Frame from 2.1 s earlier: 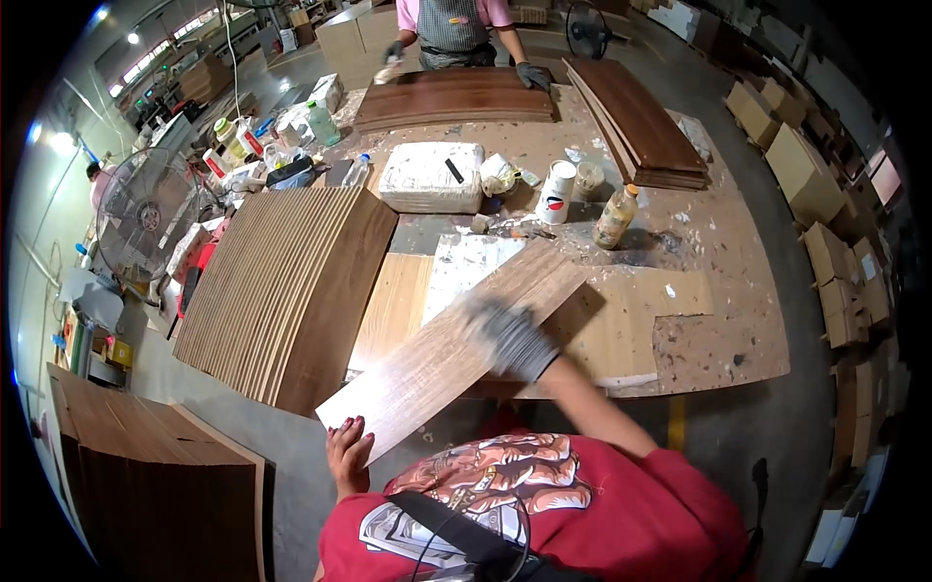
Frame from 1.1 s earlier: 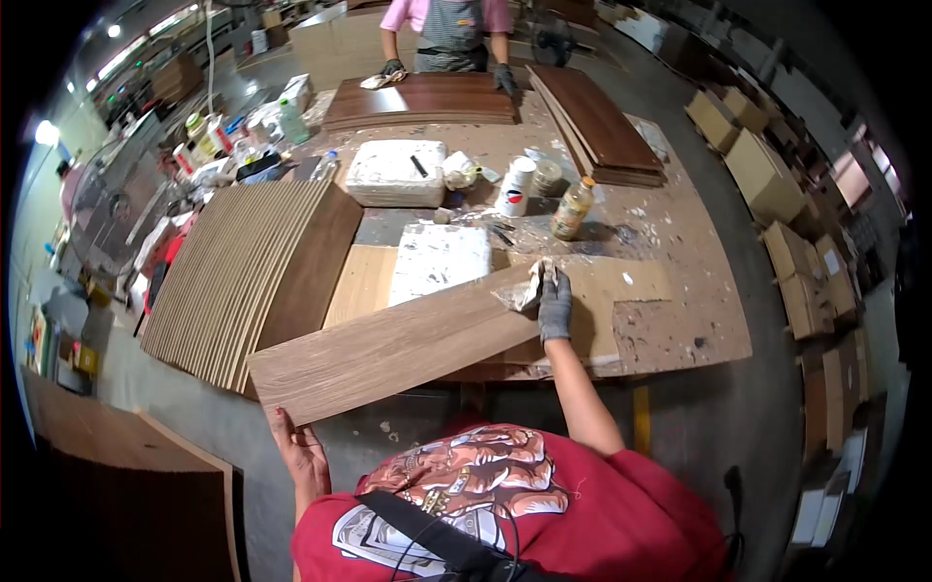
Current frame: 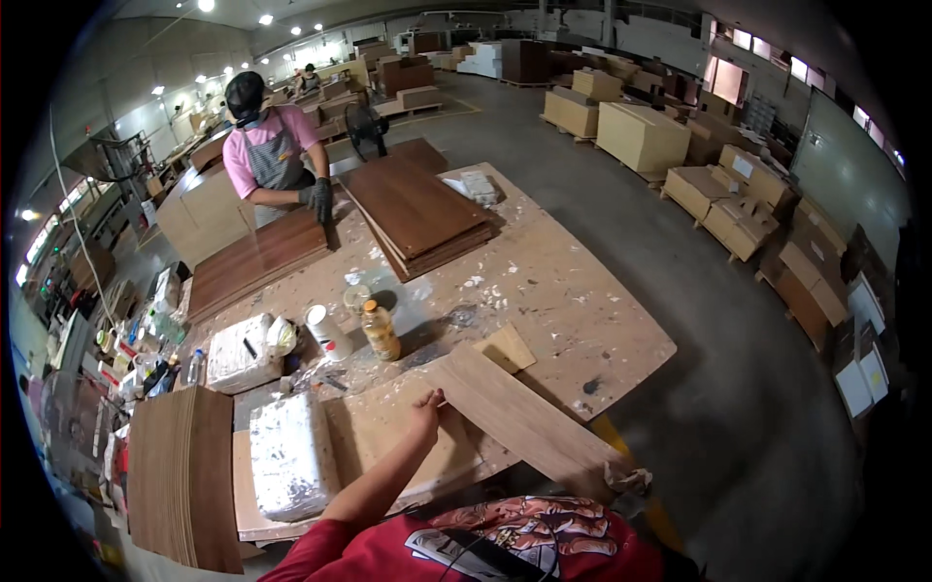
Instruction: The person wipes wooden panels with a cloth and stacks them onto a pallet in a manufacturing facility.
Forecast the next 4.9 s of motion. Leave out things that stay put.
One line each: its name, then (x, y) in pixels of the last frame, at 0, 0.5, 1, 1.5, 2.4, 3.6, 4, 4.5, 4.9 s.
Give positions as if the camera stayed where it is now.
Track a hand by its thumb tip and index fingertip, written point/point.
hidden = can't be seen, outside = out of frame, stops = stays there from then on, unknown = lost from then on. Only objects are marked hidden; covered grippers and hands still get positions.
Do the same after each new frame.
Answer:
wood-grain panel: (524, 418) (532, 391) (461, 391) stops
wood-grain panel: (214, 480) (214, 480) (214, 480) (214, 480) (214, 480) (214, 463) (212, 469) (209, 472) (234, 455)
stained white cloth: (626, 476) (608, 464) (596, 397) (306, 447) (322, 352) (385, 300) (440, 323) (375, 287) (458, 312)
orange-capped plastic bottle: (380, 332) (380, 332) (380, 332) (380, 332) (380, 332) (386, 333) (400, 310) (360, 338) (430, 269)
left hand: (437, 391)/(443, 389) (458, 357)/(460, 351) (326, 505)/(331, 491) (219, 548)/(187, 531) (220, 554)/(190, 534) (218, 537)/(217, 547) (220, 544)/(219, 554) (218, 550)/(221, 561) (213, 567)/(209, 563)
right hand: (675, 477)/(680, 472) (674, 484)/(677, 481) (606, 390)/(606, 382) (310, 458)/(303, 439) (328, 363)/(328, 345) (384, 303)/(388, 288) (427, 290)/(421, 290) (373, 291)/(382, 277) (451, 259)/(443, 262)

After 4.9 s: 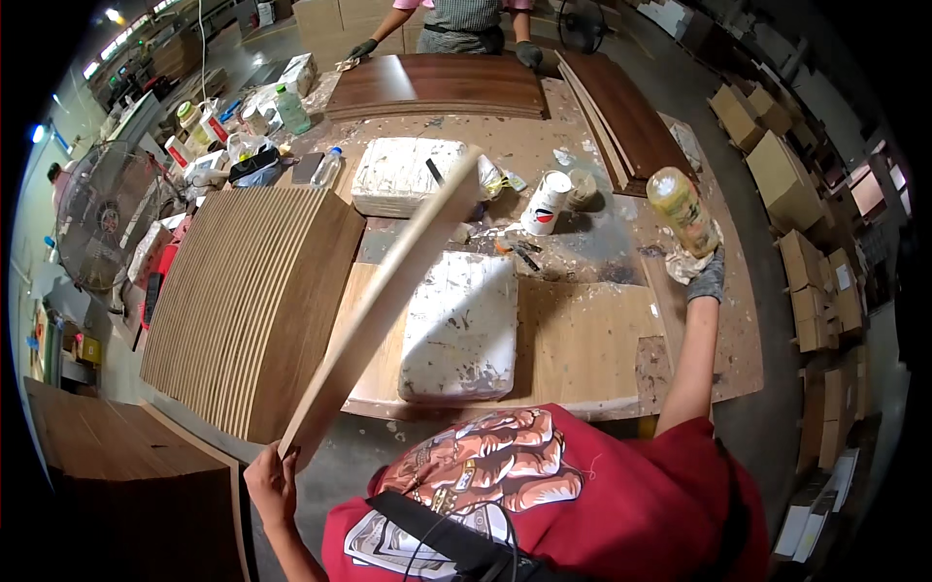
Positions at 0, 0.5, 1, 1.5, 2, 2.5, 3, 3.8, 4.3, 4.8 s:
wood-grain panel: (382, 303) (482, 358) (475, 331) (436, 344) (456, 335) (459, 330) (449, 305) (455, 343) (445, 334) (452, 378)
stained white cloth: (687, 265) (611, 193) (576, 208) (480, 313) (327, 354) (341, 347) (602, 253) (376, 365) (607, 250) (648, 274)
orange-capped plastic bottle: (681, 212) (597, 224) stops
left hand: (289, 456)/(283, 448) (340, 437)/(327, 421) (354, 379)/(342, 372) (332, 378)/(325, 365) (332, 364)/(319, 344) (337, 366)/(325, 353) (333, 338)/(322, 326) (323, 358)/(335, 362) (327, 361)/(317, 354) (353, 430)/(352, 430)
right hand: (712, 222)/(695, 215) (611, 194)/(619, 184) (585, 213)/(576, 200) (484, 341)/(480, 305) (300, 393)/(293, 349) (355, 353)/(356, 328) (617, 224)/(615, 217) (371, 407)/(349, 377) (586, 242)/(587, 232) (649, 272)/(647, 258)

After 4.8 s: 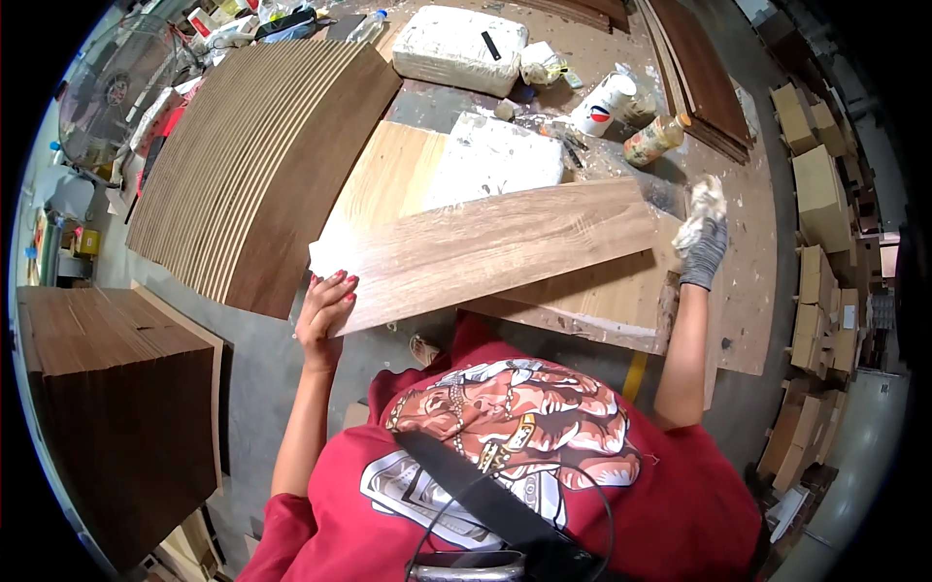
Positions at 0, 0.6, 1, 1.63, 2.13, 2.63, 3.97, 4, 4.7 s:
wood-grain panel: (488, 247) (491, 253) (495, 227) (664, 314) (694, 318) (698, 316) (733, 270) stops
stained white cloth: (700, 211) (469, 239) (637, 201) (693, 373) (658, 431) (659, 412) (561, 161) (545, 165) (518, 174)
left hand: (349, 302)/(348, 302) (346, 293)/(348, 274) (368, 301)/(338, 254) (445, 218)/(445, 191) (655, 195)/(649, 200) (675, 198)/(679, 191) (376, 394)/(392, 382) (360, 404)/(378, 392) (288, 336)/(316, 324)
right hand: (702, 209)/(703, 195) (477, 265)/(470, 230) (639, 194)/(637, 189) (699, 372)/(703, 364) (668, 426)/(669, 424) (666, 407)/(666, 406) (573, 188)/(592, 163) (549, 182)/(567, 154) (515, 204)/(499, 182)

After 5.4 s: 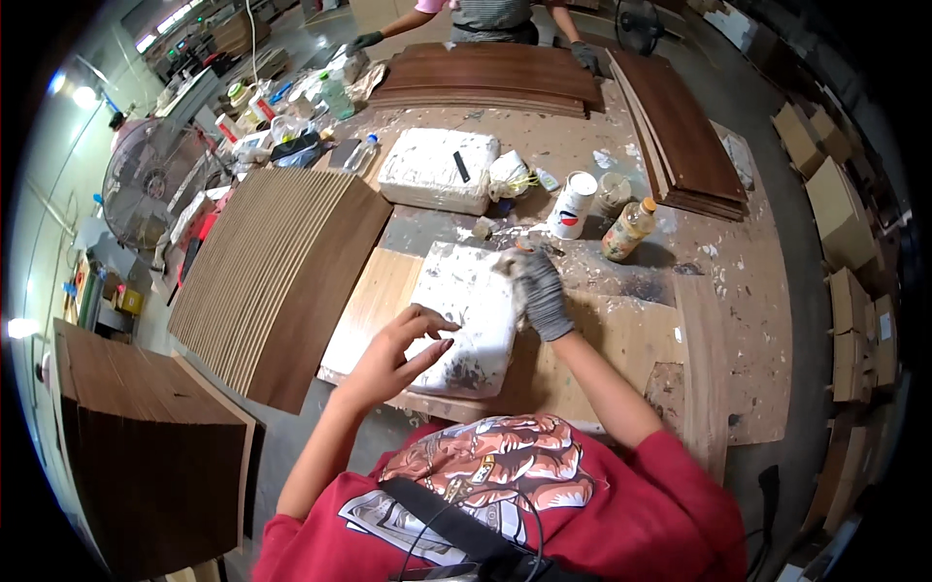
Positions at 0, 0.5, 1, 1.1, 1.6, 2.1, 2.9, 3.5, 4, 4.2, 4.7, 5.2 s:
wood-grain panel: (320, 288) (320, 288) (320, 288) (320, 288) (320, 288) (320, 288) (320, 288) (320, 288) (320, 288) (320, 288) (320, 293) (325, 322)
stained white cloth: (513, 271) (638, 206) (656, 182) (642, 191) (636, 201) (638, 212) (693, 249) (703, 295) (657, 219) (649, 222) (624, 176) (294, 292)
orange-capped plastic bottle: (628, 231) (623, 235) (625, 233) (625, 233) (620, 231) (620, 234) (646, 225) (725, 233) (630, 249) (621, 250) (629, 248) (629, 248)
left hand: (447, 344)/(454, 330) (443, 334)/(451, 332) (441, 341)/(450, 341) (441, 339)/(450, 341) (441, 341)/(449, 342) (440, 340)/(449, 342) (440, 343)/(447, 343) (323, 341)/(301, 319) (299, 375)/(257, 354) (300, 377)/(260, 358) (282, 386)/(262, 370) (292, 408)/(285, 397)
right hand: (524, 266)/(515, 262) (651, 200)/(651, 181) (664, 180)/(664, 170) (652, 189)/(653, 180) (639, 202)/(642, 190) (637, 211)/(645, 201) (701, 224)/(696, 218) (718, 249)/(711, 238) (660, 217)/(663, 208) (649, 211)/(648, 206) (646, 163)/(641, 148) (296, 299)/(291, 292)

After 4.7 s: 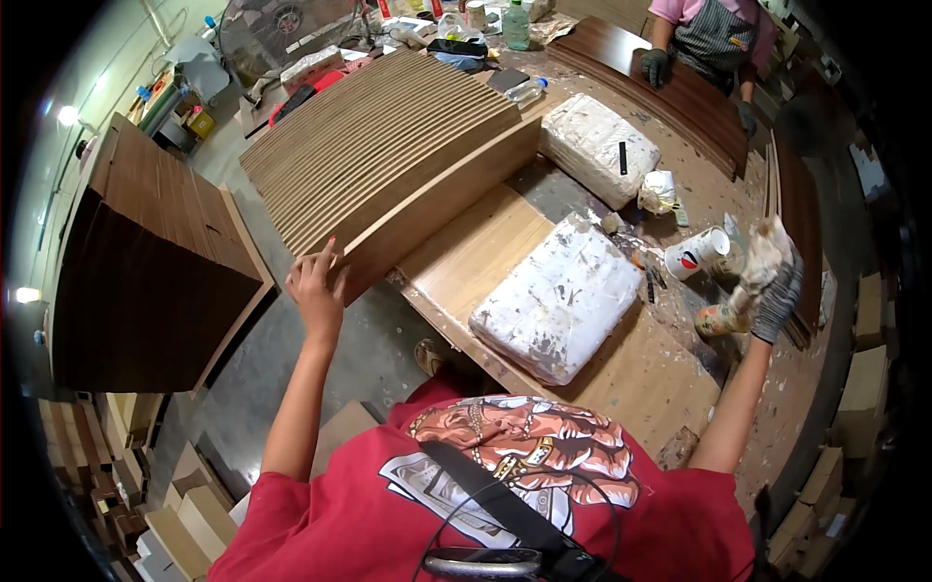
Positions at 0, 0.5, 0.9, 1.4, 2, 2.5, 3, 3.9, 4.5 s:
wood-grain panel: (437, 196) (421, 227) (444, 217) (438, 226) (419, 239) (485, 332) (529, 314) (511, 313) (571, 285)
stained white cloth: (762, 259) (417, 182) (360, 255) (515, 162) (544, 140) (641, 316) (685, 317) (610, 316) (732, 357)
left hand: (348, 269)/(336, 244) (341, 295)/(340, 281) (348, 303)/(346, 287) (347, 304)/(347, 292) (308, 302)/(298, 298) (346, 277)/(346, 286) (401, 240)/(410, 247) (415, 245)/(425, 258) (425, 221)/(431, 205)
right hand: (785, 261)/(786, 246) (417, 191)/(412, 180) (334, 283)/(335, 275) (493, 168)/(504, 169) (553, 115)/(550, 115) (663, 285)/(657, 284) (684, 321)/(683, 316) (575, 305)/(596, 286) (746, 376)/(752, 361)

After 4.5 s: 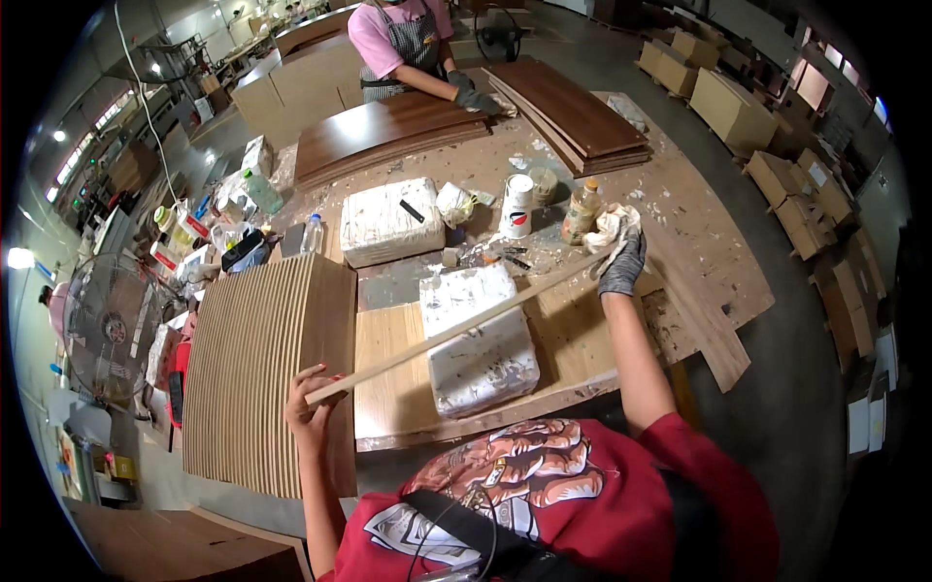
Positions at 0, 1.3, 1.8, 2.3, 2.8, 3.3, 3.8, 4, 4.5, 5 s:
wood-grain panel: (466, 327) (489, 368) (599, 374) (686, 327) (687, 309) (679, 302) (693, 293) stops
stained white cloth: (613, 230) (610, 319) (702, 408) (731, 430) (727, 395) (750, 383) (618, 302) (540, 349) (438, 405) (467, 330)
left hand: (339, 394)/(331, 381) (345, 433)/(343, 422) (453, 378)/(459, 365) (631, 270)/(627, 274) (616, 230)/(611, 216) (624, 239)/(621, 222) (604, 309)/(630, 323) (515, 350)/(549, 345) (437, 417)/(455, 398) (384, 411)/(381, 405)
right hand: (635, 226)/(627, 213) (613, 301)/(619, 300) (718, 394)/(720, 384) (745, 417)/(750, 415) (727, 385)/(731, 380) (758, 375)/(756, 371) (633, 305)/(627, 294) (550, 347)/(545, 328) (441, 396)/(428, 367) (467, 328)/(461, 311)

